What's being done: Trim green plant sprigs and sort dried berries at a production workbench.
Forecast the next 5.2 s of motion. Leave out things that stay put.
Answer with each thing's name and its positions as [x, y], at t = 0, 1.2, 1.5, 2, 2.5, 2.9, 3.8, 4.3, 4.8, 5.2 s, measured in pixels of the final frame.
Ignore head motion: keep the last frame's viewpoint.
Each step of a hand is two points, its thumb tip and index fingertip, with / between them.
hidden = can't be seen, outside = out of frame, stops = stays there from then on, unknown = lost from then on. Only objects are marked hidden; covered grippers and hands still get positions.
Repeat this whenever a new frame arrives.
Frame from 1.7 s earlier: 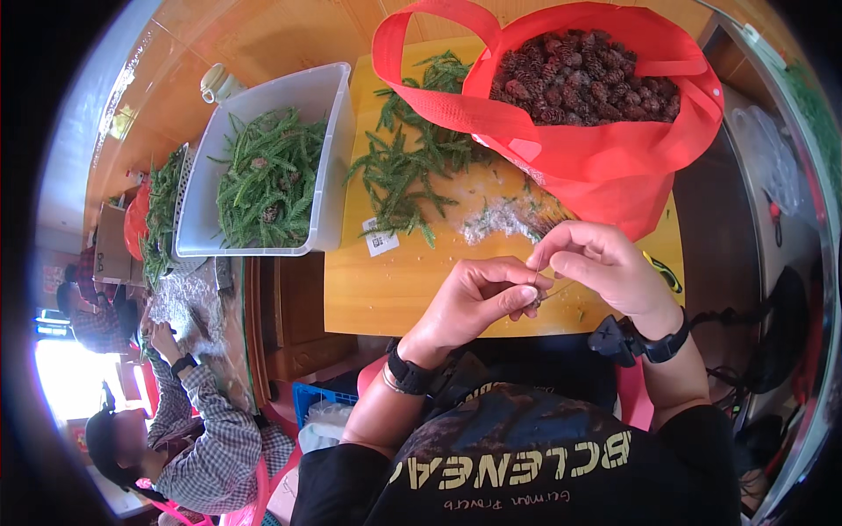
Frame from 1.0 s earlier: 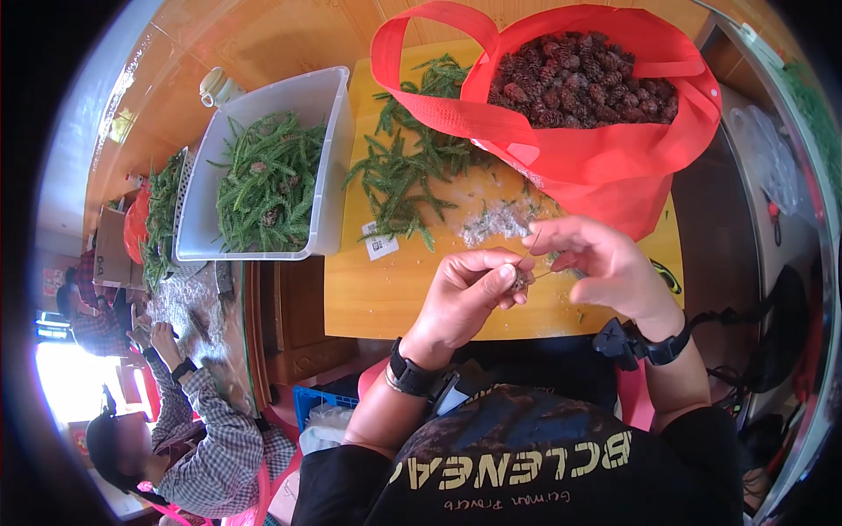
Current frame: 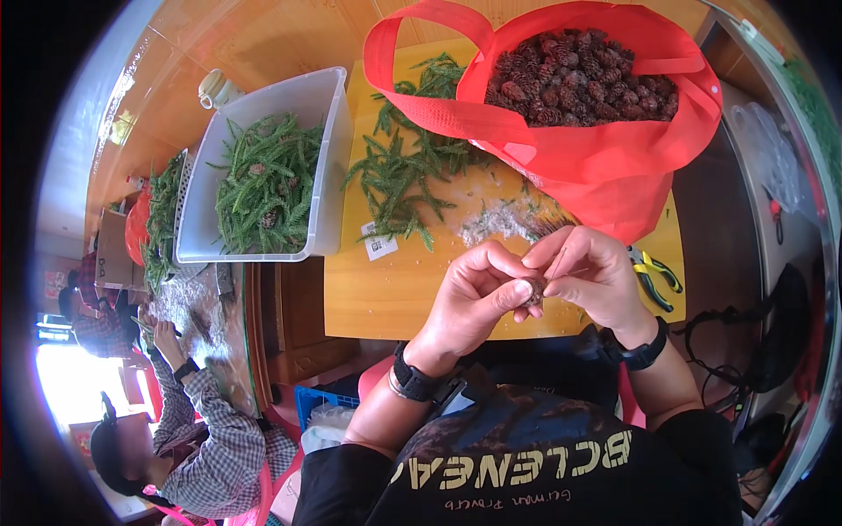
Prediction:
small pine cone with wire: [533, 291] [517, 265] [510, 262] [495, 253] [480, 259] [500, 268] [512, 248] [505, 248] [507, 240] [516, 237]
yellow and black pliers: [646, 268] [639, 265] [641, 266] [662, 278] [589, 267] [571, 271] [573, 273] [576, 266] [583, 263] [585, 262]
left hand: [520, 286]/[523, 278] [505, 256]/[509, 251] [490, 250]/[497, 247] [477, 245]/[480, 236] [464, 254]/[469, 239] [485, 261]/[482, 251] [512, 257]/[497, 254] [505, 254]/[501, 234] [507, 261]/[499, 233] [506, 247]/[506, 241]
right hand: [548, 293]/[558, 283] [644, 293]/[656, 268] [651, 294]/[662, 270] [683, 308]/[692, 297] [603, 308]/[608, 291] [586, 313]/[600, 297] [571, 309]/[601, 305] [575, 307]/[603, 298] [588, 298]/[609, 290] [590, 296]/[612, 288]

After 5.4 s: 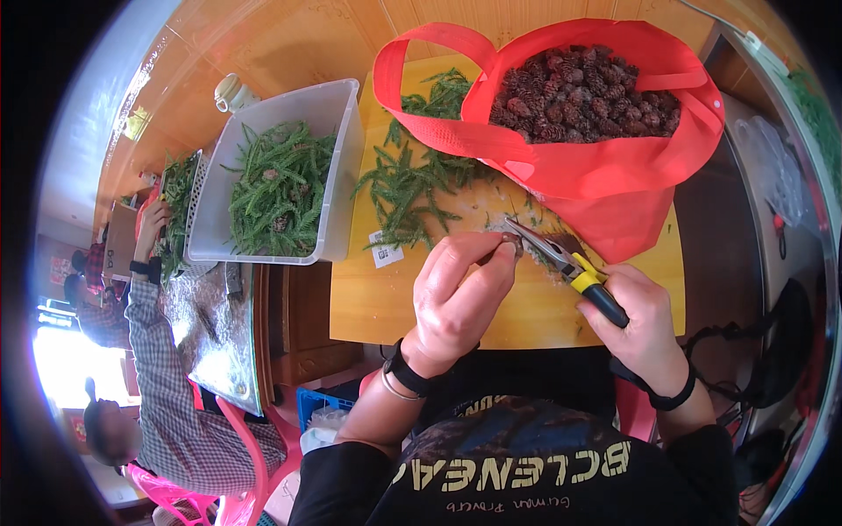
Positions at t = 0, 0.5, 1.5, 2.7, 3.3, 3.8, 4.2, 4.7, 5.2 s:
small pine cone with wire: [512, 245] [507, 255] [502, 268] [547, 272] [533, 265] [501, 234] [509, 235] [561, 233] hidden
yellow and black pliers: [579, 275] [579, 277] [616, 273] stops
green fir sprig: [399, 187] [399, 187] [399, 187] [403, 187] [426, 221] [438, 227] [444, 230] [507, 229] [511, 268]
green fir sprig: hidden hidden hidden hidden [448, 251] [469, 270] [472, 271] [455, 232] [455, 232]
left hand: [505, 257]/[508, 251] [507, 262]/[507, 240] [505, 279]/[494, 257] [423, 245]/[418, 230] [410, 243]/[418, 214] [430, 262]/[432, 223] [442, 273]/[439, 238] [469, 285]/[470, 265] [487, 288]/[481, 212]
right hand: [584, 309]/[608, 301] [581, 311]/[614, 306] [634, 315]/[643, 298] [548, 271]/[540, 260] [537, 256]/[518, 255] [468, 248]/[480, 232] [479, 246]/[489, 233] [540, 237]/[541, 221] [526, 259]/[527, 247]

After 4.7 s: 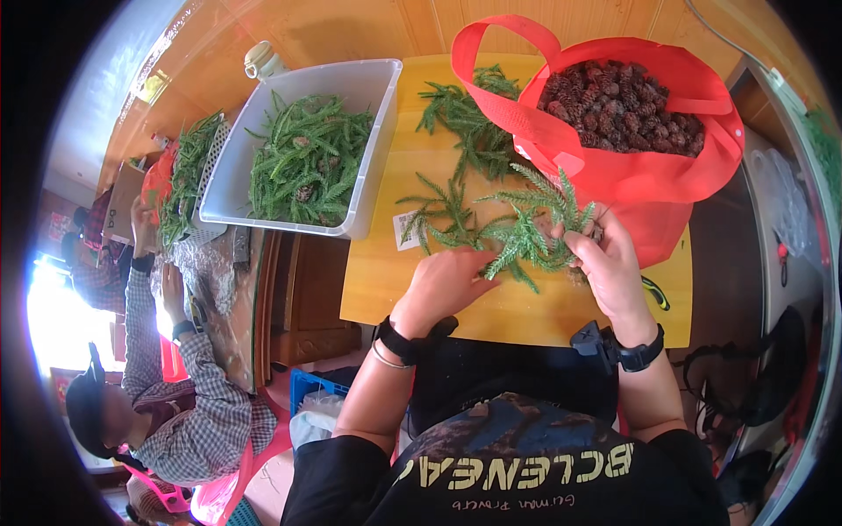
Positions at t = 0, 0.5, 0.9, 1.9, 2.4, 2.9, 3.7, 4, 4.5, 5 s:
small pine cone with wire: [591, 233] hidden hidden [588, 303] [597, 319] [598, 314] [601, 315] [606, 330] [629, 328] [560, 287]
green fir sprig: [539, 224] [542, 261] [496, 298] [526, 290] [536, 301] [535, 300] [537, 307] [537, 329] [540, 309] [544, 254]
left hand: [489, 277]/[492, 257] [519, 278]/[523, 201] [518, 280]/[514, 264] [539, 317]/[544, 277] [544, 327]/[536, 291] [532, 297]/[539, 290] [534, 312]/[538, 281] [534, 325]/[544, 287] [523, 300]/[517, 290] [523, 270]/[518, 264]
right hand: [571, 235]/[572, 219] [556, 253]/[557, 242] [553, 262]/[551, 259] [555, 302]/[576, 299] [560, 305]/[584, 311] [562, 303]/[587, 308] [566, 308]/[593, 313] [573, 321]/[597, 329] [608, 332]/[617, 323] [544, 303]/[563, 263]

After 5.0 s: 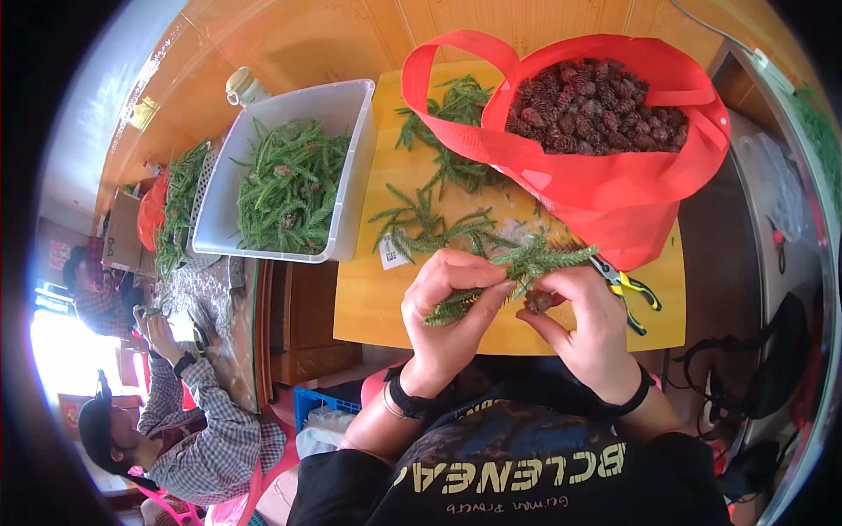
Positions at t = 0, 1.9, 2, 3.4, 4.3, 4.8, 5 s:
small pine cone with wire: [539, 300] hidden hidden [532, 318] [534, 308] [530, 312] [528, 314]
green fir sprig: [513, 274] [520, 289] [520, 292] [530, 305] [532, 297] [526, 291] [524, 304]
left hand: [500, 285]/[493, 281] [529, 309]/[514, 302] [529, 309]/[514, 302] [532, 323]/[519, 311] [527, 312]/[514, 300] stops
right hand: [526, 316]/[540, 277] [542, 298]/[551, 279] [544, 298]/[553, 281] [538, 311]/[540, 261] [541, 300]/[551, 285] [544, 298]/[553, 297] [540, 310]/[547, 299]

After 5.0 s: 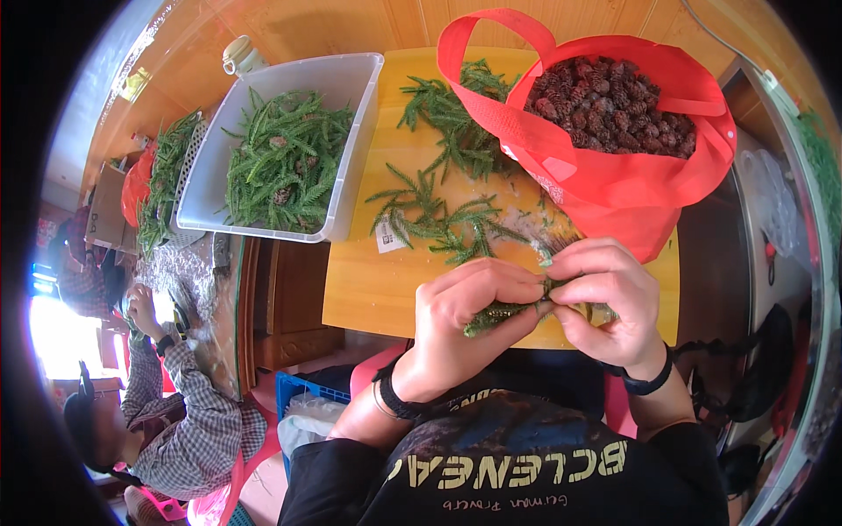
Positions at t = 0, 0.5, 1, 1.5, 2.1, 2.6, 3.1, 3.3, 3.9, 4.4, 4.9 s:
small pine cone with wire: [543, 308] [543, 303] [544, 303] [540, 303] [533, 304] [526, 306] hidden hidden hidden hidden hidden
green fir sprig: [539, 297] [545, 295] [545, 299] [542, 294] [545, 281] [538, 307] [534, 333] [539, 346] [551, 352] [553, 327] [548, 320]
left hand: [538, 307]/[526, 295] [537, 304]/[530, 296] [537, 304]/[529, 296] [533, 301]/[530, 295] [529, 291]/[522, 283] [522, 313]/[514, 298] [518, 333]/[512, 319] [531, 348]/[530, 332] [545, 358]/[545, 336] [550, 332]/[547, 318] [541, 331]/[530, 310]
right hand: [554, 304]/[565, 293] [554, 310]/[556, 288] [554, 303]/[551, 278] [554, 305]/[566, 295] [575, 312]/[597, 289] [625, 318]/[637, 287] [638, 309]/[639, 293] [628, 296]/[628, 279] [565, 352]/[580, 330] [575, 321]/[597, 300] [620, 315]/[635, 292]

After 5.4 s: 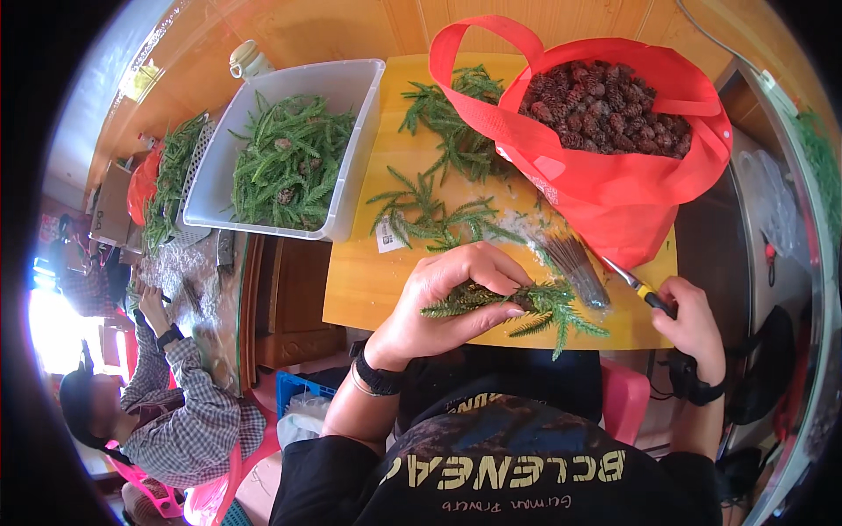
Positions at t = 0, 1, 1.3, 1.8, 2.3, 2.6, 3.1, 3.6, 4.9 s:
small pine cone with wire: [518, 300] hidden hidden hidden [497, 280] [512, 308] hidden hidden hidden
yellow and black pliers: [645, 292] [613, 309] [614, 305] [608, 286] [616, 276] [590, 277] hidden hidden hidden
green fir sprig: [526, 302] [528, 325] [528, 321] [512, 235] [506, 280] [517, 312] [538, 354] [540, 337] [543, 317]
left hand: [520, 316]/[505, 298] [523, 334]/[510, 313] [525, 328]/[511, 309] [520, 273]/[526, 270] [498, 282]/[484, 263] [511, 310]/[502, 287] [532, 358]/[530, 334] [536, 342]/[535, 321] [538, 335]/[538, 322]
right hand: [657, 312]/[668, 300] [634, 336]/[657, 326] [632, 328]/[652, 321] [618, 321]/[639, 315] [628, 312]/[647, 297] [608, 307]/[619, 294] [563, 340]/[563, 325] [559, 321]/[567, 308] [576, 307]/[579, 298]

